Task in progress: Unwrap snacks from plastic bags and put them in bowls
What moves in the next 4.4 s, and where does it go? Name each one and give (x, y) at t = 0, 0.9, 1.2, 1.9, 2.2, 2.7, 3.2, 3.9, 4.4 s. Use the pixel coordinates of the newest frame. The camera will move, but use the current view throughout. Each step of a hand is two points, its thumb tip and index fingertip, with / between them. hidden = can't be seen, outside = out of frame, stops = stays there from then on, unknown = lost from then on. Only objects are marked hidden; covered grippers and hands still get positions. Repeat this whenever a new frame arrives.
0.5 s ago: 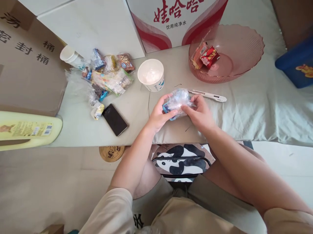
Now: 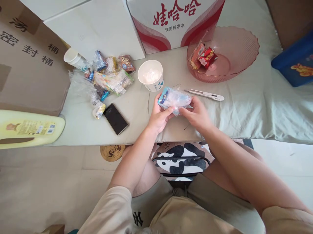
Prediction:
blue snack packets: (174, 100) (164, 98) (157, 96) (172, 114) (173, 113) (173, 111) (173, 112) (196, 108) (226, 34)
clear plastic wrap: (176, 100) (169, 100) (160, 96) (173, 111) (179, 111) (181, 111) (171, 124) (174, 122) (176, 121)
white utility knife: (205, 95) (177, 103) (193, 98) (203, 94) stops
left hand: (175, 106)/(164, 91) (170, 103)/(157, 92) (159, 99)/(148, 90) (162, 108)/(158, 99) (150, 101)/(151, 96) (159, 122)/(160, 123) (161, 118)/(161, 116) (158, 105)/(155, 106) (157, 105)/(154, 106)
right hand: (178, 107)/(184, 104) (186, 110)/(176, 103) (201, 106)/(191, 99) (190, 112)/(186, 112) (207, 104)/(201, 97) (199, 119)/(194, 121) (186, 118)/(182, 110) (194, 111)/(190, 101) (218, 37)/(235, 21)

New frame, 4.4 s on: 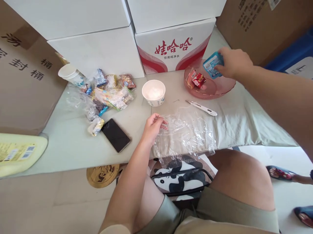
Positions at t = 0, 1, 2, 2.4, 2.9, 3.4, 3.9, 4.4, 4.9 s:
blue snack packets: (214, 65) (212, 76) stops
clear plastic wrap: (183, 133) (180, 135) (183, 119) (181, 128) (181, 140) (178, 127) (184, 124) (180, 131) (183, 133)
left hand: (164, 119)/(161, 120) (163, 134)/(162, 129) (155, 125)/(156, 128) (154, 124)/(153, 129) (163, 128)/(165, 120) (171, 125)/(172, 124) (165, 121)/(167, 128) (167, 130)/(170, 123) (173, 126)/(172, 126)
right hand: (208, 67)/(218, 57) (188, 135)/(183, 126) (208, 117)/(209, 116) (207, 124)/(205, 111) (195, 139)/(191, 123) (183, 126)/(186, 125) (194, 126)/(195, 130) (191, 121)/(191, 108) (191, 121)/(189, 115)

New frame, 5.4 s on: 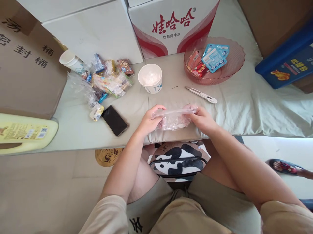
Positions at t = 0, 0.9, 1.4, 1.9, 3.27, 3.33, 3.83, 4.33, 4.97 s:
clear plastic wrap: (175, 118) (177, 98) (156, 86) hidden hidden hidden hidden hidden hidden
white utility knife: (202, 95) (202, 95) (202, 95) (202, 95) (202, 95) (202, 95) (202, 95) (199, 93) (188, 97)
green and tan snack packets: (114, 85) (114, 85) (114, 85) (114, 85) (109, 83) (112, 88) (179, 113) (174, 105) (169, 95)
clear plastic wrap: (117, 84) (117, 84) (117, 84) hidden (111, 82) (114, 86) (180, 111) (176, 105) (171, 97)
left hand: (166, 115)/(166, 111) (159, 109)/(156, 108) (155, 84)/(152, 86) (155, 86)/(156, 87) (123, 89)/(112, 78) (129, 93)/(119, 83) (183, 117)/(173, 96) unknown
right hand: (181, 113)/(182, 112) (186, 109)/(187, 108) (186, 103)/(184, 103) (178, 109)/(176, 112) (175, 113)/(174, 114) (177, 112)/(175, 111) (186, 105)/(181, 103) (197, 99)/(194, 93) (189, 106)/(183, 104)

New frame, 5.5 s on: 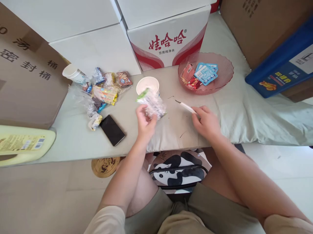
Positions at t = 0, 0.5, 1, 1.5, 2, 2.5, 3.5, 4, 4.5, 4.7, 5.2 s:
white utility knife: (190, 109) (196, 111) stops
green and tan snack packets: (150, 103) (170, 113) (171, 118) (171, 118) (172, 118) (175, 121) (224, 69) (215, 79) stops
clear plastic wrap: (153, 105) (172, 115) (172, 116) (172, 120) (171, 132) (169, 133) (176, 126) (170, 126) (168, 129) (167, 128) (171, 126)
left hand: (160, 116)/(148, 105) (167, 117)/(161, 107) (150, 115)/(146, 109) (153, 120)/(153, 122) (154, 125)/(148, 115) (158, 112)/(160, 117) (156, 112)/(157, 115) (153, 110)/(154, 114) (150, 125)/(151, 122) (150, 128)/(154, 125) (158, 136)/(161, 129)
right hand: (193, 114)/(189, 110) (184, 124)/(177, 114) (205, 111)/(196, 107) (194, 119)/(188, 113) (191, 125)/(189, 115) (178, 127)/(172, 115) (216, 68)/(235, 56) (177, 133)/(173, 130) (178, 144)/(173, 133) (182, 136)/(176, 130) (180, 134)/(177, 121)

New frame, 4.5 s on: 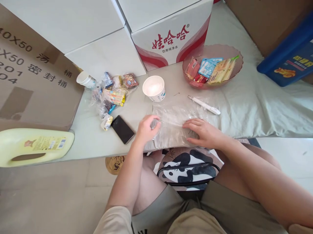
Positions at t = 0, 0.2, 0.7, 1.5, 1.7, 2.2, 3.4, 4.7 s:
clear plastic wrap: (175, 125) (175, 124) (178, 122) (178, 116) (176, 113) (178, 112) (182, 133) (176, 118)
left hand: (158, 121)/(158, 119) (157, 125)/(162, 121) (166, 132)/(169, 125) (161, 128)/(164, 129) (152, 120)/(153, 122) (152, 118)/(152, 121) (162, 117)/(160, 116) (161, 113)/(163, 116)
right hand: (187, 139)/(181, 129) (190, 131)/(184, 125) (188, 129)/(184, 116) (196, 123)/(194, 119) (199, 121)/(199, 121) (207, 109)/(209, 110) (203, 140)/(192, 124) (187, 114)/(189, 116)

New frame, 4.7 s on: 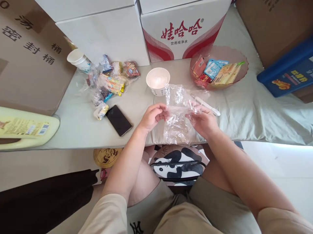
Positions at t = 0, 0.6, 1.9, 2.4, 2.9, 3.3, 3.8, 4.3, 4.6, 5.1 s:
clear plastic wrap: (179, 114) (171, 115) (155, 101) hidden hidden hidden hidden hidden hidden hidden
clear bag of yellow snack sticks: (112, 84) (112, 84) (112, 84) (112, 84) (112, 84) (109, 85) (127, 72) (166, 108) (175, 108) (181, 109)
left hand: (165, 107)/(166, 111) (159, 107)/(160, 101) (150, 103)/(153, 101) (143, 102)/(143, 104) (144, 105)/(145, 108) (149, 113)/(143, 117) (151, 110)/(151, 114) (166, 102)/(168, 103) (177, 103)/(176, 101) (182, 111)/(181, 101)
right hand: (191, 111)/(192, 114) (178, 111)/(184, 95) (153, 103)/(158, 99) (161, 84)/(156, 82) (127, 70)/(128, 72) (115, 93)/(118, 87) (133, 89)/(134, 84) (184, 113)/(180, 108) (178, 126)/(177, 124) (182, 116)/(186, 104)

